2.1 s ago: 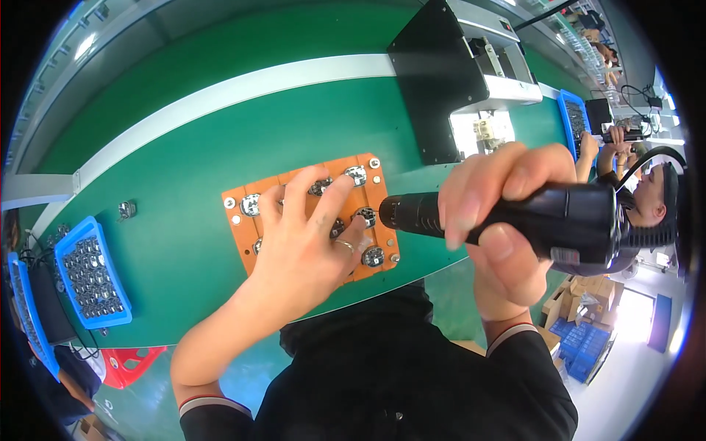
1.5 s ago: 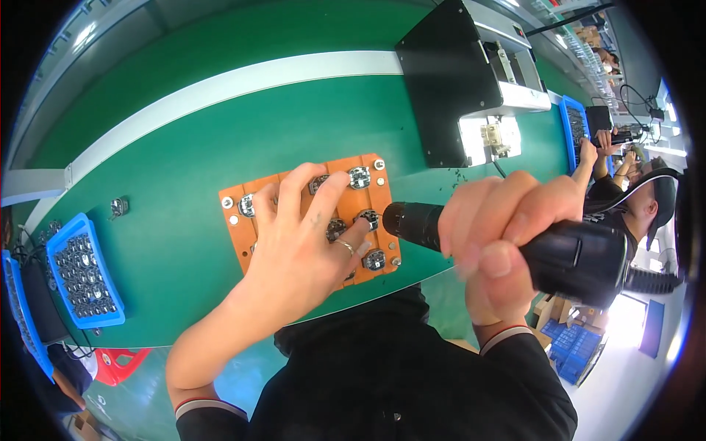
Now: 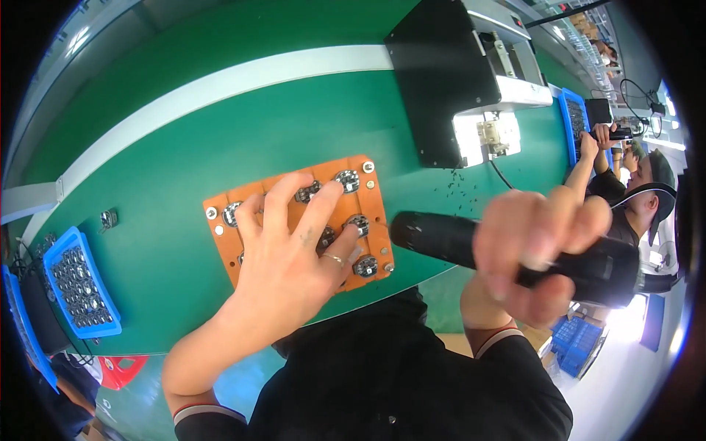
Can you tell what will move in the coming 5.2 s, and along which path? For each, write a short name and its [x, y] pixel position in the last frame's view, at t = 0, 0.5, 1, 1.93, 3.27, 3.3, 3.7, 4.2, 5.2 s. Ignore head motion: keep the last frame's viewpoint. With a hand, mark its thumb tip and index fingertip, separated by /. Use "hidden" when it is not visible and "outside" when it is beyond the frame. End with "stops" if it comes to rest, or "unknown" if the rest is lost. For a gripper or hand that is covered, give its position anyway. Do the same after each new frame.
black electric screwdriver: [521, 254] [637, 212] [627, 184] [607, 210] [462, 316] [464, 314] [474, 295] [564, 322] [629, 205]
left hand: [339, 257]/[344, 234] [331, 251]/[341, 233] [323, 252]/[334, 234] [323, 249]/[336, 228] [327, 253]/[350, 227] [329, 252]/[350, 227] [326, 254]/[347, 227] [329, 251]/[349, 232] [335, 297]/[351, 274]
right hand: [553, 310]/[589, 244] [650, 207]/[649, 198] [611, 155]/[627, 148] [627, 186]/[627, 172] [414, 368]/[479, 339] [422, 366]/[485, 332] [441, 363]/[497, 316] [572, 372]/[606, 314] [626, 181]/[640, 172]

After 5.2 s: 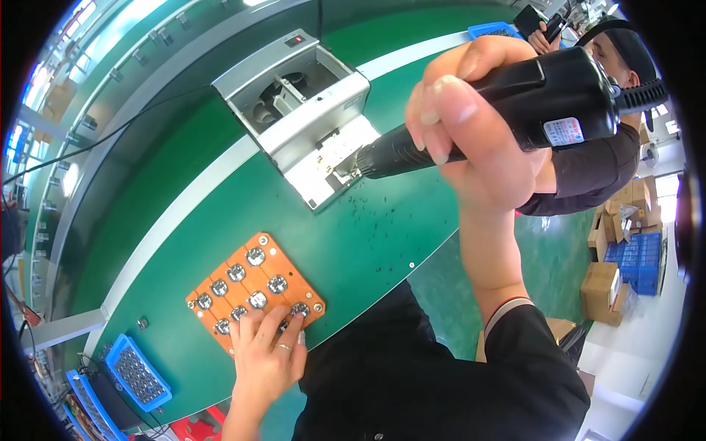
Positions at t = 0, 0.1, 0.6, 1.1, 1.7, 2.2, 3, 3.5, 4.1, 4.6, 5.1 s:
black electric screwdriver: [485, 121] [479, 115] [471, 115] [501, 44] [475, 118] [463, 129] [528, 48] [497, 108] [464, 115] [481, 125] [456, 103]
right hand: [451, 96]/[465, 59] [440, 88]/[455, 56] [438, 92]/[449, 59] outside [458, 83]/[466, 49] [419, 102]/[445, 66] [560, 12]/[558, 3] [499, 77]/[496, 46] [412, 90]/[436, 55] [436, 90]/[453, 71] [393, 80]/[415, 47]

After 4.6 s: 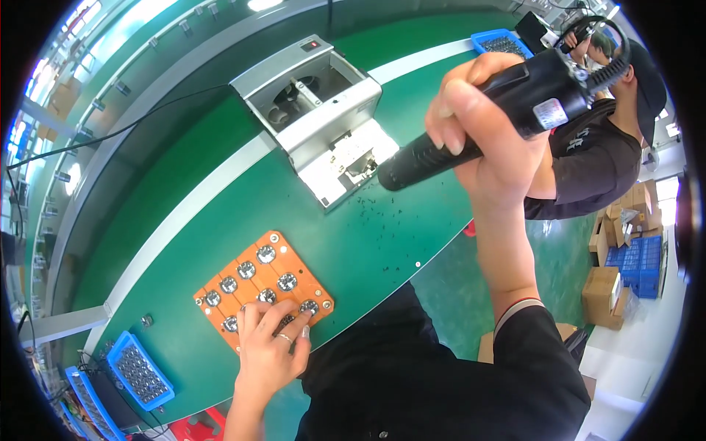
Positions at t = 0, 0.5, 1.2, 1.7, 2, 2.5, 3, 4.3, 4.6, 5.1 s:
black electric screwdriver: [485, 126] [463, 106] [505, 74] [504, 89] [488, 102] [488, 118] [487, 120] [384, 86] [440, 119] [500, 92]
right hand: [446, 94]/[461, 77] [407, 84]/[427, 55] [522, 18]/[521, 14] [517, 35]/[522, 24] [459, 85]/[484, 59] [451, 106]/[480, 77] [441, 104]/[480, 72] [319, 84]/[338, 61] [408, 80]/[414, 75] [460, 43]/[477, 30]

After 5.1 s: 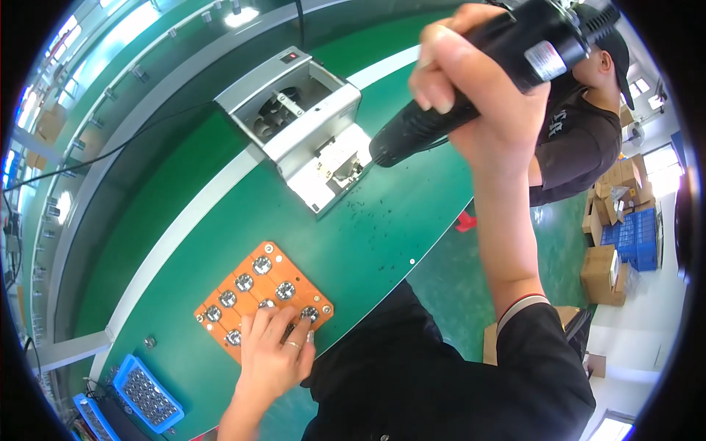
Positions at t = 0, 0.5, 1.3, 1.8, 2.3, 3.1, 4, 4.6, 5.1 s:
black electric screwdriver: [474, 86] [435, 82] [434, 88] [418, 85] [384, 94] [354, 317] [341, 325] [338, 331] [338, 335]
right hand: [432, 43]/[448, 29] [379, 70]/[399, 55] [369, 93]/[384, 60] [358, 107]/[377, 53] [335, 82]/[340, 69] [348, 346]/[386, 295] [341, 360]/[374, 311] [337, 363]/[367, 321] [335, 365]/[364, 327]

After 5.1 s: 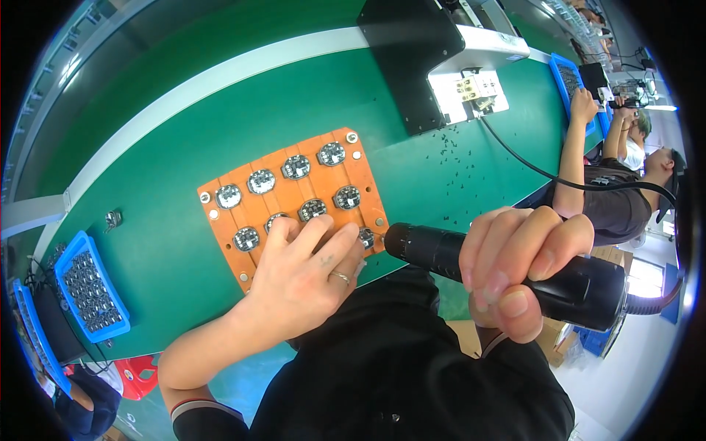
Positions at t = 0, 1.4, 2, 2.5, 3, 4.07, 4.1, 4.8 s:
black electric screwdriver: [507, 269] [501, 271] [502, 273] [499, 274] [490, 278] [634, 186] [639, 174] [624, 122]
right hand: [488, 310]/[551, 265] [492, 322]/[552, 273] [481, 321]/[548, 271] [477, 319]/[539, 273] [450, 319]/[513, 268] [658, 212]/[656, 180] [660, 189]/[656, 159] [618, 97]/[622, 84]

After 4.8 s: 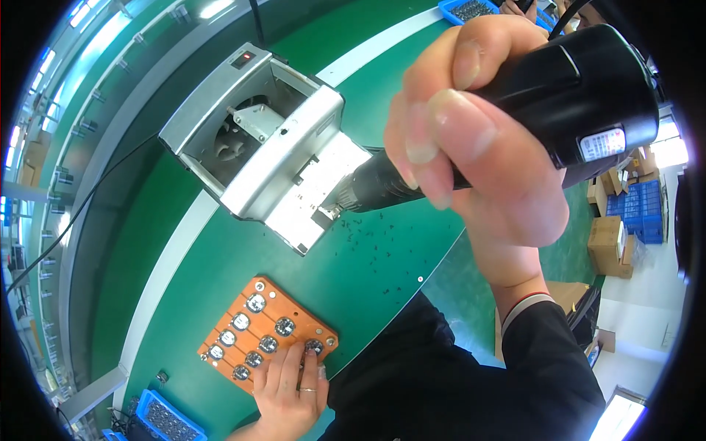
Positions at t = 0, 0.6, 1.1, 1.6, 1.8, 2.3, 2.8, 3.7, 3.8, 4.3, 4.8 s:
black electric screwdriver: [496, 138] [419, 136] [385, 393] [353, 394] [354, 396] [348, 417] [334, 435] [398, 413] [452, 379] [512, 287] [517, 143]
left hand: [316, 373]/[313, 354] [315, 371]/[310, 353] [298, 372]/[311, 353] [299, 374]/[311, 354] [300, 373]/[312, 353] [301, 370]/[312, 352] [310, 363]/[315, 351] [322, 368]/[318, 350] [323, 372]/[318, 355] [267, 341]/[246, 324] [250, 343]/[242, 326]
right hand: [448, 97]/[457, 35] [333, 137]/[345, 99] [415, 426]/[438, 378] [358, 419]/[381, 374] [357, 418]/[382, 385] [347, 435]/[367, 421] outside outside/[448, 416] [493, 418]/[516, 360] [557, 282]/[555, 243] [517, 110]/[505, 51]

